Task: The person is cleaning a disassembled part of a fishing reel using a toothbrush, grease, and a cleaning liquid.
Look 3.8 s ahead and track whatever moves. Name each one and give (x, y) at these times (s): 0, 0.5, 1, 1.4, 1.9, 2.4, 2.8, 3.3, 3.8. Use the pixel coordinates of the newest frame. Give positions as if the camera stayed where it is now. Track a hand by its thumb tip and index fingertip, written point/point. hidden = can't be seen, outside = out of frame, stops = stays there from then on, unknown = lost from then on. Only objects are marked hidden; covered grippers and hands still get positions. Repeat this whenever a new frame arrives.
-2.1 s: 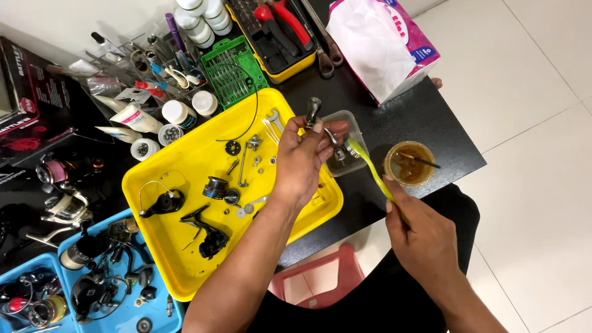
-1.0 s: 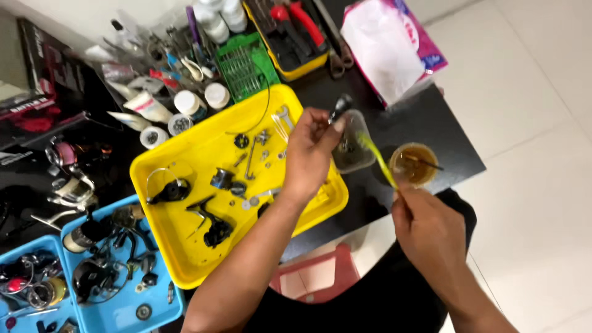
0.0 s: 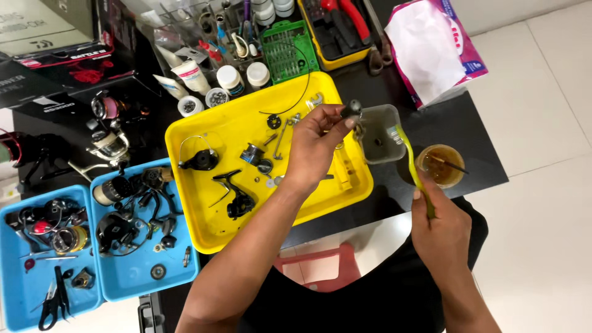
metal reel handle with black knob: (354, 120) (362, 129) (370, 151) (373, 159) stops
left hand: (352, 121)/(351, 113) (365, 133)/(373, 116) (365, 154)/(371, 149) (372, 143)/(371, 136) (378, 134)/(374, 137) (370, 144)/(370, 135) (379, 143)/(373, 135) stops
right hand: (420, 194)/(422, 170) (421, 197)/(420, 178) (418, 191)/(417, 172) (419, 189)/(416, 169) (424, 193)/(425, 169) (414, 189)/(410, 164) (409, 194)/(409, 168) (408, 197)/(405, 178) (412, 200)/(410, 169)

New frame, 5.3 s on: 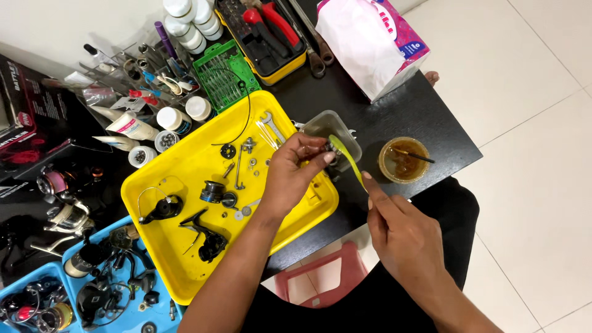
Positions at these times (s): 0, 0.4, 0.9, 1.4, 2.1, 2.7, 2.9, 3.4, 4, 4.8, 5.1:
yellow-green toothbrush: (355, 167) (350, 164) (360, 164) (349, 162) (358, 162) (357, 167) (354, 166) (341, 149) (354, 162) stops
left hand: (332, 158)/(324, 148) (326, 152)/(324, 147) (318, 140)/(320, 143) (326, 144)/(329, 147) (328, 151)/(325, 150) (325, 159)/(321, 150) (327, 162)/(326, 154) (316, 153)/(315, 143) (331, 161)/(328, 154) (328, 158)/(324, 152) (327, 150)/(320, 149)
right hand: (376, 206)/(365, 174) (367, 199)/(359, 169) (381, 202)/(372, 175) (366, 195)/(359, 169) (376, 198)/(365, 167) (376, 203)/(360, 179) (372, 197)/(359, 174) (360, 174)/(349, 154) (373, 191)/(363, 174) (370, 192)/(361, 171) (379, 195)/(366, 165)

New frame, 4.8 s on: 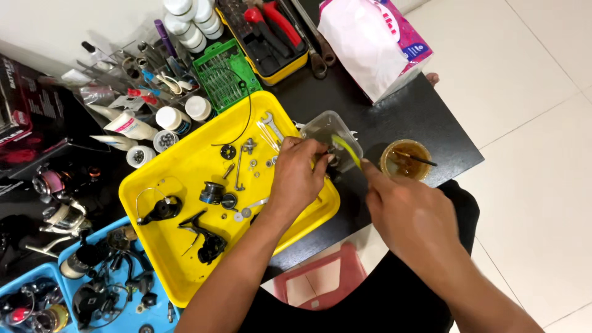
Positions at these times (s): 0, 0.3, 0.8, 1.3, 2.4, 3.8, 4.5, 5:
yellow-green toothbrush: (356, 160) (358, 160) (359, 154) (359, 168) (354, 167) (361, 165) (363, 163) (369, 168)
small round black and silver reel cap: (330, 153) (331, 151) (332, 150) (328, 151) (328, 152) (324, 143) (324, 142) hidden
left hand: (329, 159)/(325, 153) (329, 150)/(321, 149) (330, 155)/(324, 152) (330, 156)/(324, 149) (325, 148)/(324, 152) (325, 146)/(319, 139) (326, 144)/(324, 135) (325, 150)/(317, 143)
right hand: (372, 193)/(363, 172) (380, 196)/(368, 165) (376, 187)/(367, 158) (383, 206)/(370, 172) (371, 209)/(362, 171) (380, 200)/(368, 170) (381, 196)/(371, 169) (383, 198)/(377, 171)

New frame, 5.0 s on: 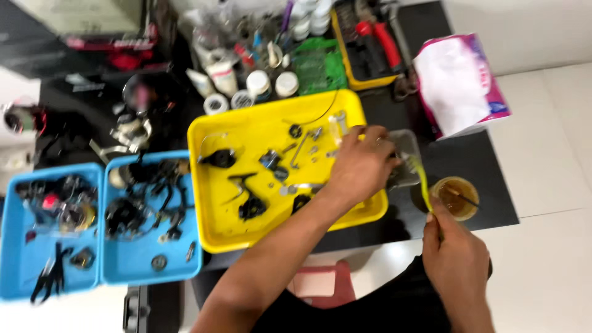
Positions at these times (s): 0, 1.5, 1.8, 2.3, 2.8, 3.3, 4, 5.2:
yellow-green toothbrush: (426, 191) (370, 209) (370, 214) (361, 213) (368, 207) (406, 190) (408, 179) (409, 182)
small round black and silver reel cap: hidden (316, 202) (331, 209) (279, 211) (261, 228) (300, 217) (386, 162) (347, 169)
left hand: (396, 161)/(391, 153) (310, 208)/(312, 199) (325, 216)/(329, 203) (275, 220)/(272, 210) (257, 237)/(254, 225) (298, 226)/(298, 212) (385, 170)/(389, 154) (338, 173)/(338, 162)
right hand: (430, 221)/(432, 196) (376, 244)/(376, 239) (378, 250)/(375, 242) (374, 242)/(366, 238) (369, 233)/(378, 215) (403, 216)/(412, 200) (406, 195)/(412, 178) (407, 225)/(406, 214)

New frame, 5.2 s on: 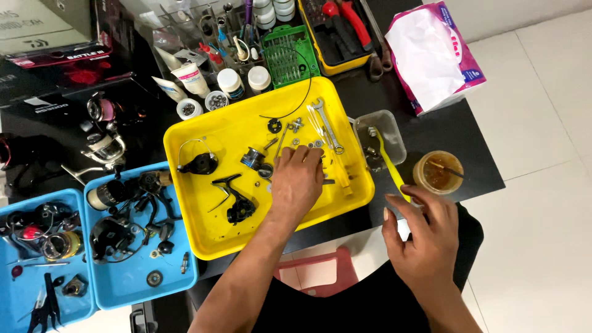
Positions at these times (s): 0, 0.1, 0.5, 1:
left hand: (319, 164)/(318, 153) (323, 167)/(321, 150) (304, 195)/(302, 183) (220, 235)/(215, 222)
right hand: (391, 208)/(388, 197) (388, 213)/(387, 201) (321, 191)/(320, 180) (238, 227)/(233, 218)

